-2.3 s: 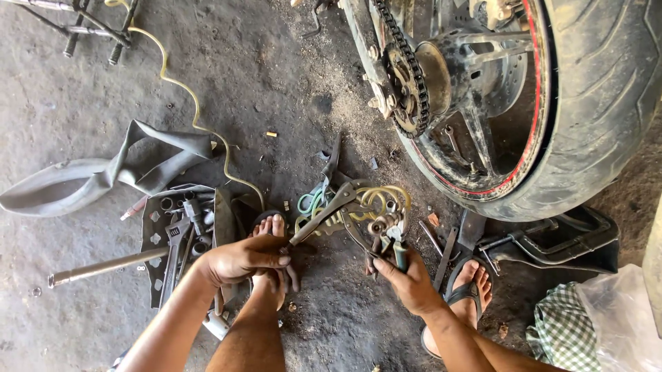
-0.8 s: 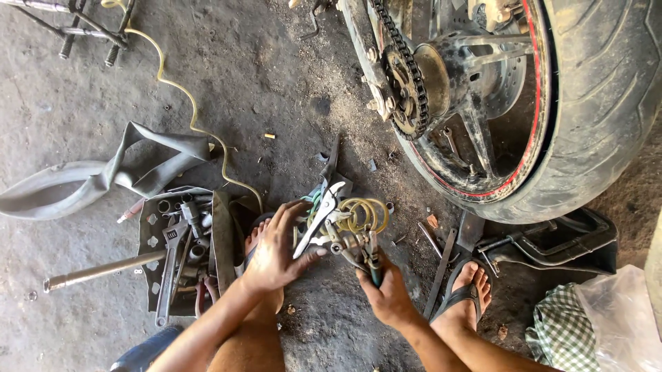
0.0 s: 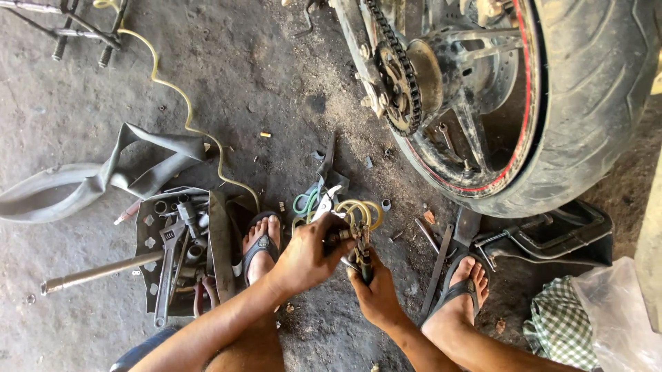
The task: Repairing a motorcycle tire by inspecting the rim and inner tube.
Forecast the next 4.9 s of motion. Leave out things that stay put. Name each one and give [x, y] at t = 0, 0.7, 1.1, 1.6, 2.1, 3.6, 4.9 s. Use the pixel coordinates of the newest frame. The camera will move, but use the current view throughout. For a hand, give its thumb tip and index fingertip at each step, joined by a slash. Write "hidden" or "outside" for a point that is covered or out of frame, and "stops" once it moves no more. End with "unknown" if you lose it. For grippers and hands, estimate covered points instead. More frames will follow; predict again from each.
silver locking pliers: [327, 207] [326, 214] [316, 218] [302, 216] [312, 238] [303, 259] [334, 289]
green-handled combination pliers: [363, 262] [376, 255] [384, 257] [376, 258] [391, 259] [377, 286] [372, 250]
coiled yellow air hose with metal fitting: [354, 216] [359, 215] [358, 210] [343, 212] [333, 216] [311, 231] [345, 221]
left hand: [357, 241]/[344, 233] [311, 228]/[290, 218] [297, 269]/[297, 256] [276, 276]/[296, 242] [274, 282]/[312, 261] [270, 288]/[276, 285] [332, 276]/[317, 279]
right hand: [351, 272]/[347, 256] [356, 267]/[354, 268] [363, 272]/[356, 260] [368, 273]/[354, 258] [392, 272]/[373, 269] [386, 303]/[364, 304] [367, 263]/[367, 259]

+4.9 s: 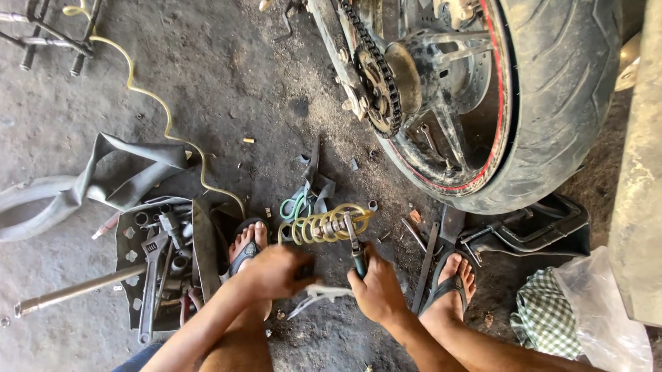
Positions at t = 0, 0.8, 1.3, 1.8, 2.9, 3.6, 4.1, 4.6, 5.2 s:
green-handled combination pliers: [357, 253] [341, 262] [344, 263] [343, 268] [346, 264] [345, 264] [346, 262] [353, 306] [353, 306]
coiled yellow air hose with metal fitting: [329, 225] [321, 230] [330, 238] [326, 238] [327, 237] [326, 234] [322, 232] [318, 227] [312, 234]
left hand: [318, 281]/[303, 285] [320, 240]/[329, 242] [326, 255]/[316, 241] [317, 242]/[319, 254] [321, 237]/[332, 245] [320, 232]/[324, 252] [323, 233]/[324, 254] [320, 230]/[313, 251] [299, 234]/[301, 240]
right hand: [352, 266]/[352, 262] [339, 277]/[338, 263] [342, 276]/[340, 266] [341, 278]/[337, 269] [344, 276]/[340, 262] [343, 272]/[339, 252] [340, 271]/[339, 248] [350, 247]/[351, 230] [319, 241]/[316, 231]

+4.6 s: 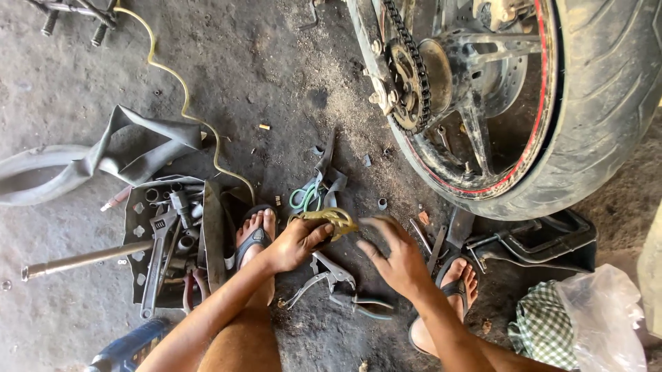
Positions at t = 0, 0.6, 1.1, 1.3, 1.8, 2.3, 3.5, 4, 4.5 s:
coiled yellow air hose with metal fitting: [331, 220] [323, 226] [324, 236] [322, 240] [323, 237] [324, 246] [328, 243] stops
left hand: [332, 223]/[324, 244] [311, 225]/[312, 232] [317, 237]/[312, 228] [318, 234]/[313, 230] [316, 234]/[313, 225] [318, 231]/[321, 227] [320, 225]/[316, 220] [322, 226]/[318, 217] [327, 226]/[326, 209]
right hand: [359, 242]/[362, 225] [330, 234]/[328, 224] [328, 233]/[328, 228] [328, 231]/[324, 230] [329, 227]/[326, 227] [327, 220]/[325, 237] [331, 225]/[329, 235] stops

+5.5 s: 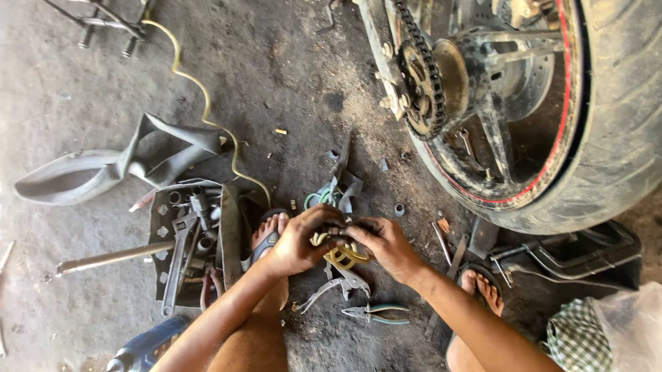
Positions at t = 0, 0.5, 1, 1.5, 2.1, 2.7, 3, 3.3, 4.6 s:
coiled yellow air hose with metal fitting: [344, 251] [344, 246] [338, 236] [335, 229] [335, 228] [340, 224] [335, 227] [344, 224] [346, 242]
left hand: [345, 243]/[341, 227] [341, 239]/[340, 237] [342, 226]/[335, 251] [341, 226]/[328, 247] [341, 232]/[335, 250] [344, 239]/[336, 254] [345, 244]/[337, 261] [350, 242]/[336, 258] [358, 263]/[355, 272]
right hand: [352, 233]/[349, 241] [352, 236]/[347, 236] [353, 240]/[350, 237] [353, 244]/[350, 238] [348, 248]/[352, 242] [354, 252]/[348, 244] [339, 257]/[342, 256] [355, 259]/[357, 250] [374, 276]/[369, 270]

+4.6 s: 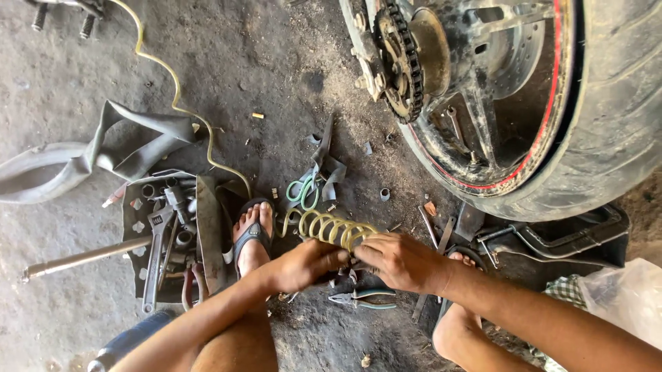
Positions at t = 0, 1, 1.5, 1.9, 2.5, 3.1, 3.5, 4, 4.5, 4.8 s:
coiled yellow air hose with metal fitting: [333, 228] [336, 225] [332, 221] [332, 219] [331, 219] [329, 221] [327, 220] [325, 220] [328, 220] [319, 219]
left hand: [345, 251]/[343, 259] [349, 245]/[340, 260] [354, 254]/[346, 254] [347, 241]/[341, 257] [344, 237]/[338, 249] [342, 240]/[337, 242] [344, 226]/[330, 257] [346, 247]/[341, 236] [344, 247]/[335, 250] [344, 253]/[340, 239]
right hand: [363, 262]/[358, 255] [368, 257]/[362, 248] [364, 254]/[361, 249] [358, 250]/[356, 246] [354, 249]/[351, 241] stops

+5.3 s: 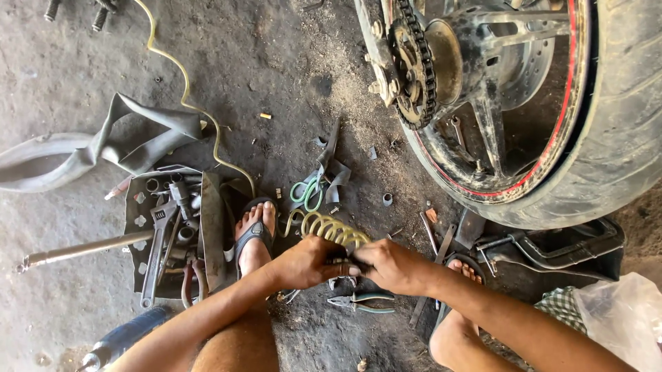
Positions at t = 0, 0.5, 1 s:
left hand: [358, 270]/[344, 271] [349, 250]/[339, 267] [357, 273]/[340, 267]
right hand: [353, 268]/[356, 267] [361, 265]/[362, 259] [363, 282]/[358, 277]

